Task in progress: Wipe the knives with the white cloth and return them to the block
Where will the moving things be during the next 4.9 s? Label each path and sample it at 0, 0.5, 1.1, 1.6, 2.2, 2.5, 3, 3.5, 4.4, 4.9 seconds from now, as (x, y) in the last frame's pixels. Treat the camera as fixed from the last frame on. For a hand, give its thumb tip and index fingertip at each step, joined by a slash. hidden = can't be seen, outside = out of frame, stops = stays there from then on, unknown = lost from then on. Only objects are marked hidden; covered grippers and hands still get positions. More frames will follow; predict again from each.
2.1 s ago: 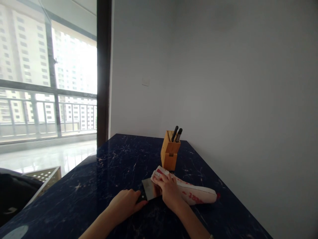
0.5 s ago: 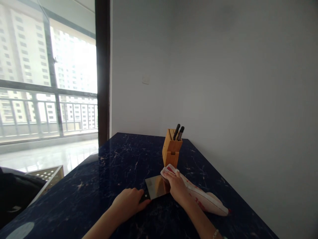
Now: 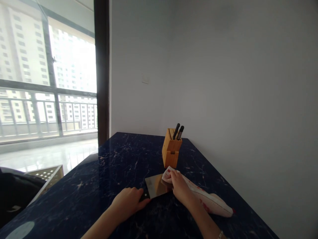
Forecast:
white cloth with red print: (201, 197) (198, 196) (201, 196) (197, 194) (203, 195) (202, 198) (205, 200) (198, 199) (222, 211) (210, 205)
right hand: (175, 187)/(167, 180) (174, 192)/(165, 185) (173, 191)/(167, 186) (169, 182)/(163, 175) (176, 182)/(166, 171) (173, 182)/(164, 171) (177, 181)/(167, 170) (170, 183)/(161, 171) (183, 185)/(180, 183) (176, 186)/(167, 176)

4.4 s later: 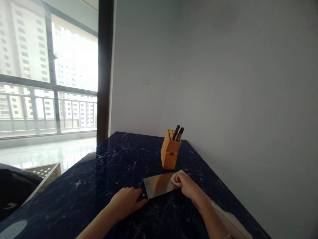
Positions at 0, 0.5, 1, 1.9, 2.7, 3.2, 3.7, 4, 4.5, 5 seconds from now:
black-handled steel cleaver: (156, 186) (154, 185) (150, 189) (171, 181) (164, 180) (164, 178) (150, 186) (150, 187) (147, 194) (166, 179)
white cloth with red print: (219, 212) (208, 206) (185, 195) (184, 200) (187, 207) (187, 205) (193, 202) (186, 198) (179, 194) (183, 201)
right hand: (181, 186)/(178, 184) (174, 187)/(165, 176) (157, 186)/(148, 175) (156, 191)/(147, 190) (154, 193)/(148, 196) (154, 195)/(148, 196) (161, 185)/(154, 184) (160, 187)/(149, 177) (153, 186)/(146, 184) (154, 194)/(147, 195)

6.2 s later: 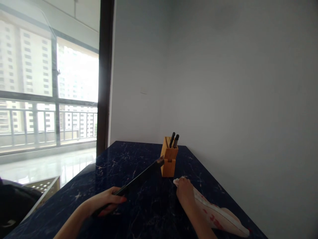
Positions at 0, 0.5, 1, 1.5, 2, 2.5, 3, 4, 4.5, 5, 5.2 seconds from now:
black-handled steel cleaver: (138, 180) (135, 163) (132, 169) (123, 178) (127, 181) (128, 186) (129, 190) (129, 190) (130, 189) (131, 188) (128, 184)
white cloth with red print: (211, 210) (209, 210) (209, 210) (209, 210) (212, 211) (183, 203) (183, 204) (187, 206) (194, 210) (204, 211) (200, 209)
left hand: (126, 198)/(120, 200) (140, 187)/(143, 190) unknown
right hand: (182, 184)/(178, 183) (142, 203)/(139, 198) (157, 199)/(155, 196) (165, 196)/(166, 178) (182, 183)/(178, 184) (156, 190)/(150, 189) (157, 191)/(150, 190) (161, 189)/(155, 186) (165, 189)/(160, 188) (178, 183)/(171, 178) (168, 189)/(162, 176)

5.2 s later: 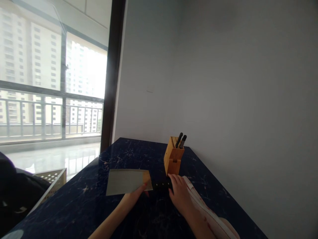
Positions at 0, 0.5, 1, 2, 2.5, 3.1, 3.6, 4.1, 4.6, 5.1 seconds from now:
black-handled steel cleaver: (134, 181) (154, 168) (144, 178) (135, 172) (140, 174) (142, 177) stops
white cloth with red print: (208, 212) (208, 212) (208, 212) (211, 211) (203, 208) (196, 206) (199, 208) (199, 207) (198, 207) (196, 205)
left hand: (147, 183)/(147, 195) (149, 182)/(145, 198) (142, 179)/(145, 175) (137, 176)/(138, 172) (144, 179)/(143, 176) (147, 182)/(146, 177) (148, 183)/(146, 178) (147, 182)/(144, 178) (148, 183)/(145, 179) (150, 184)/(148, 180)
right hand: (173, 189)/(168, 175) (165, 185)/(169, 186) (161, 192)/(162, 194) (182, 188)/(179, 182) (175, 179)/(172, 176) (166, 180)/(161, 177) (171, 179)/(165, 174) (170, 181)/(165, 177) (171, 181)/(167, 173) (169, 182)/(165, 176)

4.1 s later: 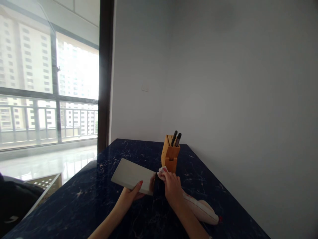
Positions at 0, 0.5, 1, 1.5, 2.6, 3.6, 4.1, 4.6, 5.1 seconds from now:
black-handled steel cleaver: (138, 178) (137, 177) (139, 178) (138, 179) (137, 179) (135, 178) (129, 173) (171, 137) (180, 127)
white cloth with red print: (194, 204) (194, 204) (191, 203) (196, 204) (193, 204) (201, 210) (191, 202) (179, 198) (179, 198)
left hand: (142, 183)/(140, 179) (143, 183)/(141, 179) (146, 184)/(144, 180) (144, 184)/(141, 181) (144, 185)/(142, 182) (139, 182)/(137, 177) (129, 177)/(130, 172) (141, 182)/(148, 178) (140, 182)/(145, 178)
right hand: (167, 179)/(162, 176) (167, 180)/(163, 172) (165, 181)/(160, 176) (167, 184)/(162, 178) (166, 186)/(161, 182) (173, 185)/(168, 183) (160, 178)/(159, 173) (193, 125)/(189, 126) (192, 105)/(191, 110)

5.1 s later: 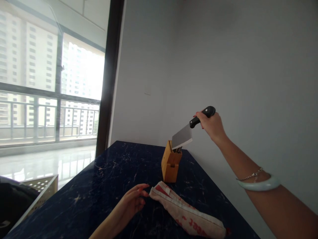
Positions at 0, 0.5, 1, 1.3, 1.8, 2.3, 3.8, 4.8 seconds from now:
black-handled steel cleaver: (185, 134) (173, 138) stops
white cloth with red print: (186, 212) (186, 212) (186, 212) (186, 212) (186, 212) (192, 215) (205, 222) (199, 222)
small black-handled knife: (176, 145) (176, 145) (176, 145) (177, 142) (146, 175) hidden (148, 197) (150, 200)
left hand: (142, 190)/(147, 185) (142, 191)/(148, 184) (142, 190)/(147, 185) (145, 193)/(149, 187) (143, 186)/(155, 184) unknown
right hand: (198, 113)/(196, 117) (172, 121)/(177, 122) (172, 139)/(179, 140) (179, 133)/(177, 134) (166, 177)/(164, 178) (162, 199)/(157, 193) (171, 190)/(166, 185) (163, 194)/(160, 196)

